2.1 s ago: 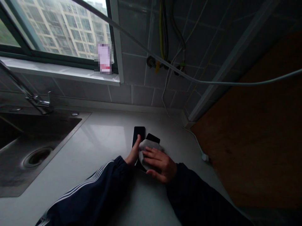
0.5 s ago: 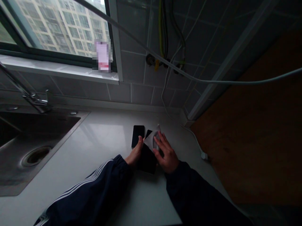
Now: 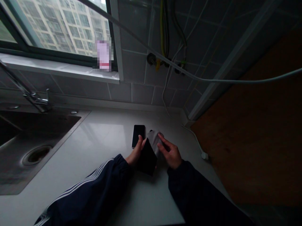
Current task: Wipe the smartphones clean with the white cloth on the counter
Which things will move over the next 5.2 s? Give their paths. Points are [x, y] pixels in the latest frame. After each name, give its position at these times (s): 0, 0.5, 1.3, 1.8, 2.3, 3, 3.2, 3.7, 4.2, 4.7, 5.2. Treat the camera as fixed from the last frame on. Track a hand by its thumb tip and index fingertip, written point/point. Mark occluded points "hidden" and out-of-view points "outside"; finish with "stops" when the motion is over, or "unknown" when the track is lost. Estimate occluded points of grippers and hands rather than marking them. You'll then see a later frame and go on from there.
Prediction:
white-backed smartphone: [147, 156] [148, 157] [150, 154] [148, 148] [148, 150] [147, 152] [147, 151] [147, 146] [147, 154] [145, 146] [147, 155]
white cloth: [155, 141] [155, 142] [166, 142] [168, 141] [165, 143] [160, 135] [157, 137] [145, 155] [160, 137] [145, 158] [160, 137]
left hand: [142, 134]/[155, 135] [148, 140]/[159, 140] [143, 135]/[158, 139] [137, 133]/[152, 134] unknown
right hand: [157, 144]/[157, 134] [156, 148]/[155, 135] [171, 136]/[167, 133] [178, 134]/[172, 131] [177, 134]/[167, 132] [160, 150]/[157, 136] [158, 152]/[153, 141] [150, 172]/[141, 162] [159, 149]/[154, 138] [151, 175]/[140, 166] [159, 148]/[155, 137]

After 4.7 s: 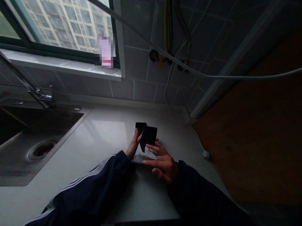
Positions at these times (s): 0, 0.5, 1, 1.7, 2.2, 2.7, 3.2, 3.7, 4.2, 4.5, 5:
white-backed smartphone: [147, 143] [148, 152] [148, 145] [149, 156] [148, 145] [146, 144] [147, 142] [148, 140] [149, 138] [148, 137] [158, 128]
white cloth: [146, 155] [162, 134] [144, 152] [158, 134] [143, 153] [163, 140] [164, 134] [161, 136] [160, 136] [153, 137] [159, 144]
left hand: [138, 129]/[154, 133] [142, 131]/[158, 135] [137, 131]/[155, 134] [143, 132]/[160, 138] [138, 131]/[158, 139] [141, 132]/[153, 133] [141, 132]/[153, 132] [141, 131]/[154, 131] [141, 129]/[155, 129] [141, 129]/[153, 131] [143, 131]/[140, 124]
right hand: [153, 171]/[142, 162] [161, 146]/[157, 134] [146, 173]/[140, 155] [156, 150]/[155, 135] [143, 174]/[135, 161] [168, 144]/[168, 131] [163, 140]/[166, 129] [162, 141]/[163, 130] [160, 143]/[158, 133] [148, 162]/[151, 139] [164, 138]/[162, 134]

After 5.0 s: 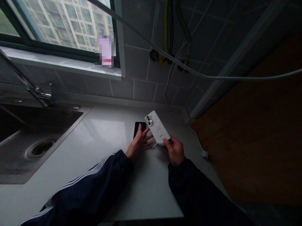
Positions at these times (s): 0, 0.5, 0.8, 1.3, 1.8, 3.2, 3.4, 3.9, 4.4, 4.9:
white-backed smartphone: [158, 128] [148, 133] [146, 136] [146, 138] [147, 140] [148, 149] [148, 150] [147, 151] [148, 153] [149, 154]
white cloth: [158, 143] [153, 151] [150, 158] [152, 158] [158, 158] [151, 140] [157, 135] [152, 141] [155, 134] [158, 136]
left hand: [142, 131]/[140, 123] [136, 128]/[150, 126] [135, 128]/[149, 126] [138, 129]/[154, 133] [139, 130]/[157, 133] [143, 132]/[157, 137] [144, 133]/[160, 142] [145, 133]/[159, 141] [147, 134]/[161, 146] [149, 135]/[163, 152]
right hand: [163, 138]/[161, 134] [158, 143]/[155, 140] [152, 148]/[148, 147] [154, 146]/[152, 139] [152, 148]/[154, 140] [152, 155]/[148, 140] [154, 149]/[153, 134] [150, 157]/[148, 140] [153, 150]/[153, 134] [156, 147]/[156, 133]

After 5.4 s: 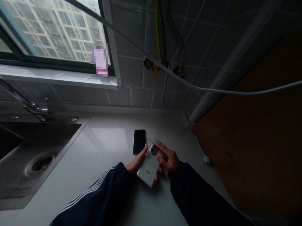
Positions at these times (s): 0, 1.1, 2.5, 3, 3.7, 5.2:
white cloth: [158, 145] [157, 142] [157, 143] [151, 152] [158, 139] [141, 163]
left hand: [148, 143]/[163, 160] [145, 144]/[162, 156] [143, 143]/[163, 163] [141, 142]/[159, 152] [142, 141]/[163, 158] unknown
right hand: [156, 157]/[154, 142] [154, 158]/[152, 142] [160, 152]/[153, 143] [153, 163]/[147, 155] [159, 151]/[155, 140] [146, 186]/[138, 167]

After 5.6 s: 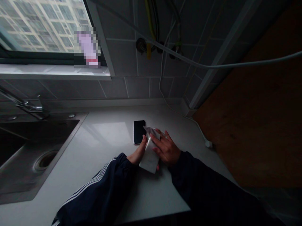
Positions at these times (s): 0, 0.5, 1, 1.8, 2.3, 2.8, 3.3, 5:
white-backed smartphone: [151, 153] [150, 153] [150, 152] [150, 150] [148, 146] [149, 145] [150, 147] hidden
white cloth: [152, 133] [155, 134] [145, 149] [158, 129] [150, 136] [164, 133] hidden [149, 143]
right hand: [153, 148]/[149, 135] [154, 148]/[150, 135] [148, 168]/[140, 156] [157, 145]/[154, 131] [154, 155]/[149, 140] [169, 130]/[172, 120] unknown

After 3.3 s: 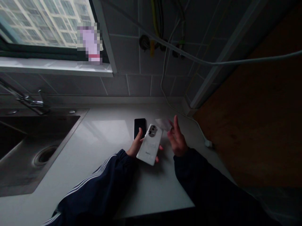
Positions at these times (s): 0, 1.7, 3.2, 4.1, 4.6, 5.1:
white-backed smartphone: [150, 144] hidden [151, 151] [150, 148] [150, 148] [150, 144]
white cloth: hidden [150, 141] [155, 139] [153, 139] [152, 140] [146, 153]

